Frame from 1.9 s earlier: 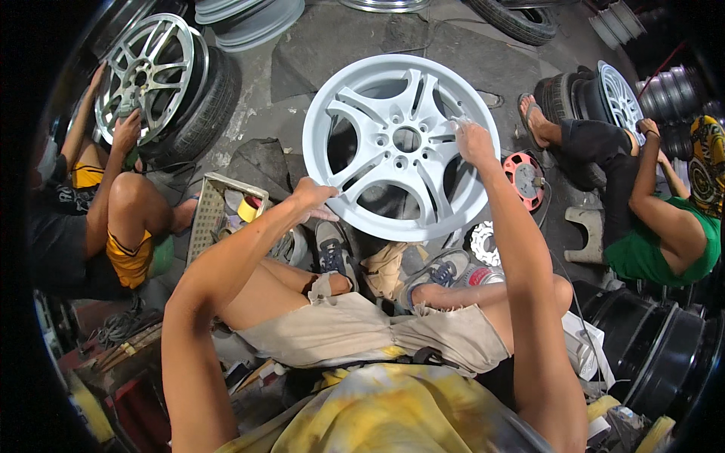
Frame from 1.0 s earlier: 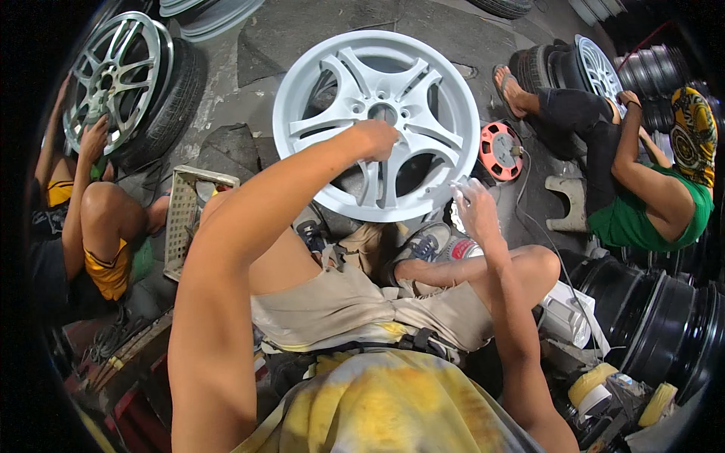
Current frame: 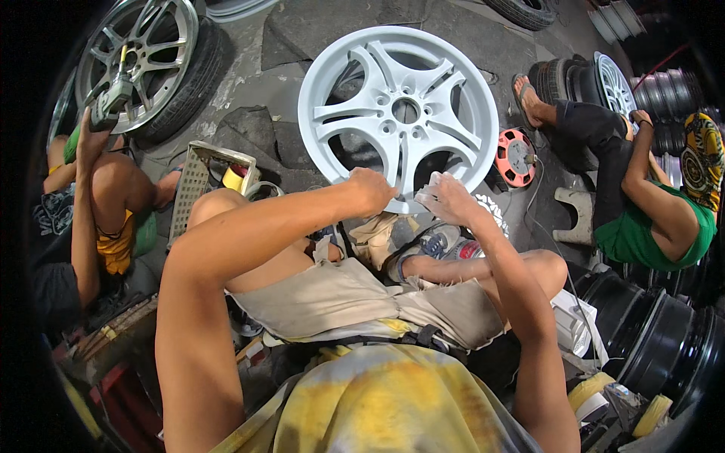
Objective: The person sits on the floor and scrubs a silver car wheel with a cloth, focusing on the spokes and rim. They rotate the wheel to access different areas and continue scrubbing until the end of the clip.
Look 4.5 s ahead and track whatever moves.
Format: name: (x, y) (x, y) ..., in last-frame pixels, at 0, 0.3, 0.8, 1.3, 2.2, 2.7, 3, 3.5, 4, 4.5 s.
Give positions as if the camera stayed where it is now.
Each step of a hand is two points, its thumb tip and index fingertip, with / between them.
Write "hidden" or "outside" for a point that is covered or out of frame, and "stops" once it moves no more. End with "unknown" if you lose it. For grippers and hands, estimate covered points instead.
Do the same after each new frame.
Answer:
left hand: (369, 204)/(389, 196) (370, 205)/(392, 198) (370, 203)/(380, 196) (384, 198)/(364, 185) (378, 196)/(361, 173) (338, 131)/(332, 109) (335, 136)/(329, 113) (402, 130)/(393, 101) (446, 165)/(470, 153) (434, 166)/(453, 149)
right hand: (421, 200)/(424, 199) (452, 191)/(452, 186) (461, 201)/(461, 190) (463, 193)/(464, 185) (461, 194)/(462, 184) (463, 192)/(463, 183) (462, 197)/(462, 186) (485, 192)/(488, 184) (484, 194)/(489, 191) (495, 193)/(499, 190)

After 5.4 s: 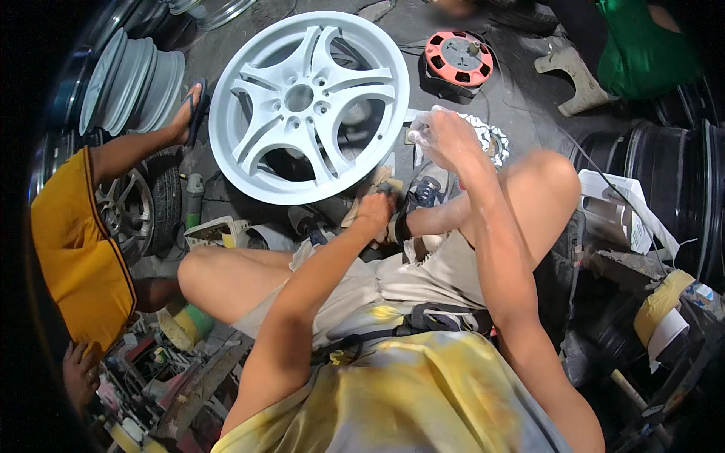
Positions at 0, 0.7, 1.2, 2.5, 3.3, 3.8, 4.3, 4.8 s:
pale silver five-spoke car wheel: (305, 104) (305, 104) (305, 104) (305, 104) (305, 104) (305, 104) (308, 103) (325, 118)
dark gray sanding pad: (386, 190) (371, 178) (350, 161) (336, 138) (360, 133) (380, 139) (413, 128) (435, 74)
left hand: (383, 215)/(385, 203) (402, 202)/(399, 197) (357, 164)/(356, 160) (326, 111)/(338, 122) (348, 137)/(349, 144) (325, 129)/(325, 135) (266, 125)/(251, 138) (255, 129)/(252, 147)
right hand: (417, 133)/(420, 129) (425, 145)/(429, 136) (393, 206)/(394, 179) (361, 150)/(353, 132) (364, 141)/(366, 137) (376, 147)/(377, 136) (401, 131)/(410, 124) (435, 83)/(441, 70)

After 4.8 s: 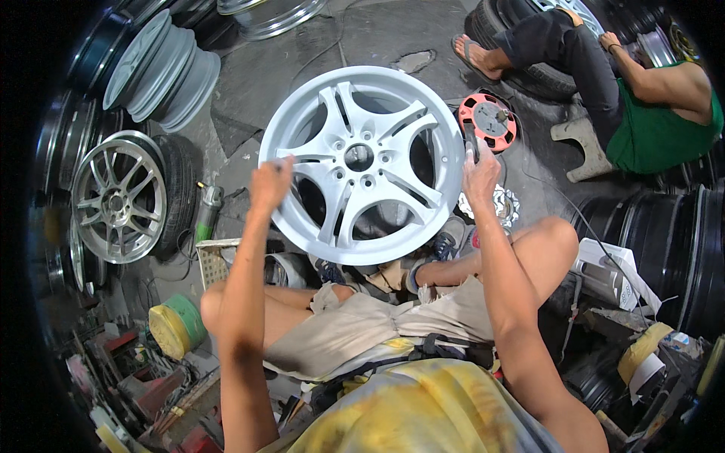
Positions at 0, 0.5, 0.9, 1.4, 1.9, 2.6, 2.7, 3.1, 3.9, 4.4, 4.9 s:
dark gray sanding pad: (471, 140) (426, 128) (428, 121) (433, 124) (434, 127) (425, 117) (432, 124) (432, 121) (430, 120) (428, 126) (428, 126)
left hand: (294, 159)/(286, 175) (262, 144)/(260, 171) stops
right hand: (470, 149)/(477, 137) (424, 146)/(427, 123) (423, 137)/(426, 119) (426, 135)/(429, 119) (434, 129)/(433, 117) (431, 127)/(432, 115) (432, 131)/(433, 118) (425, 137)/(427, 122) (428, 138)/(426, 120) (428, 140)/(425, 124) (420, 146)/(424, 125)

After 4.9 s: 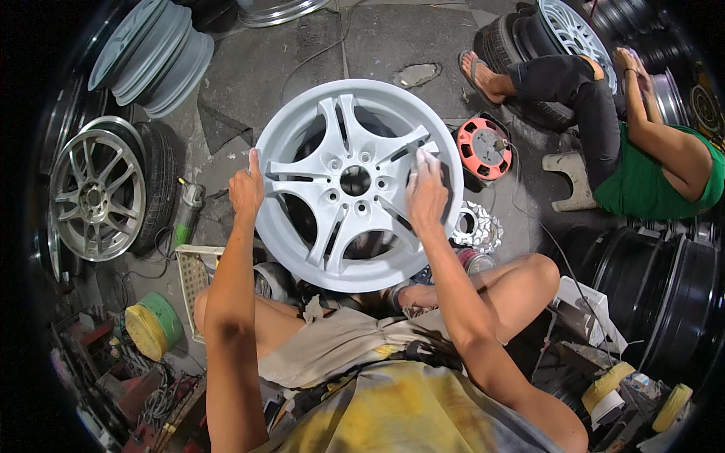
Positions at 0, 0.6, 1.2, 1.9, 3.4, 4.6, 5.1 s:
dark gray sanding pad: (428, 152) (428, 151) (420, 137) (426, 127) (428, 136) (423, 134) (426, 130)
right hand: (418, 171)/(425, 150) (421, 168)/(424, 148) (419, 145)/(417, 129) (425, 137)/(420, 121) (417, 150)/(424, 133) (420, 150)/(420, 132) (420, 139)/(419, 124)

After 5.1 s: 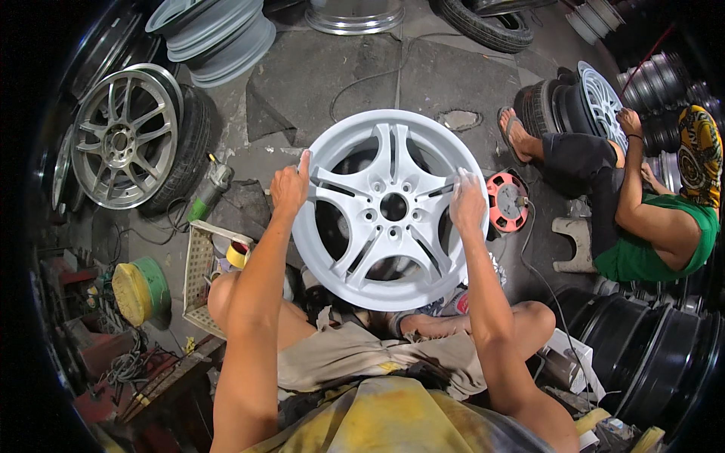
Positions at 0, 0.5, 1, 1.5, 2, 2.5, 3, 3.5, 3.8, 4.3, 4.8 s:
dark gray sanding pad: (464, 178) (408, 135) (406, 138) (408, 133) (406, 132) (412, 142) (401, 135) (402, 134) (390, 131) (393, 146) (384, 132)
right hand: (457, 185)/(459, 171) (410, 153)/(405, 136) (403, 148)/(402, 134) (408, 150)/(409, 134) (410, 149)/(404, 130) (411, 155)/(407, 136) (408, 147)/(400, 136) (412, 150)/(402, 135) (394, 142)/(387, 130) (394, 152)/(388, 137) (393, 144)/(384, 128)

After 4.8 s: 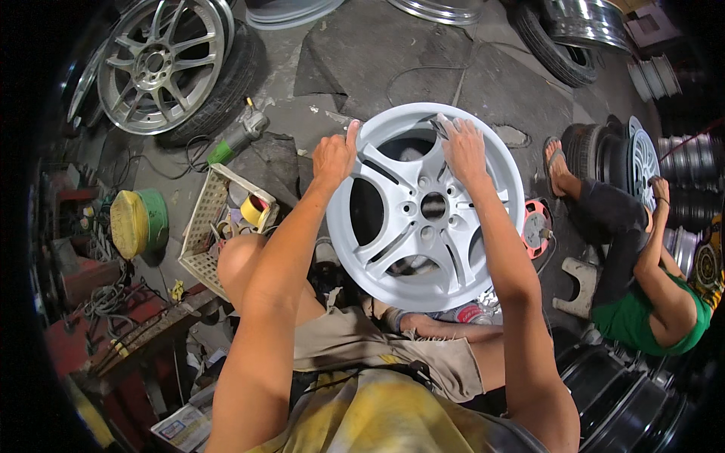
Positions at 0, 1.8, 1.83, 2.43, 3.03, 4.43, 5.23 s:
dark gray sanding pad: (443, 126) (372, 150) (368, 151) (372, 154) (371, 152) (370, 151) (402, 171)
left hand: (359, 123)/(344, 146) (353, 119)/(347, 145) (353, 119)/(347, 144) (355, 119)/(348, 144) (354, 120)/(348, 144) (354, 118)/(348, 142) (375, 10)/(399, 35)
right hand: (449, 141)/(444, 122) (386, 162)/(375, 148) (384, 165)/(372, 152) (388, 176)/(373, 154) (384, 166)/(371, 144) (381, 169)/(368, 153) (388, 174)/(401, 172)

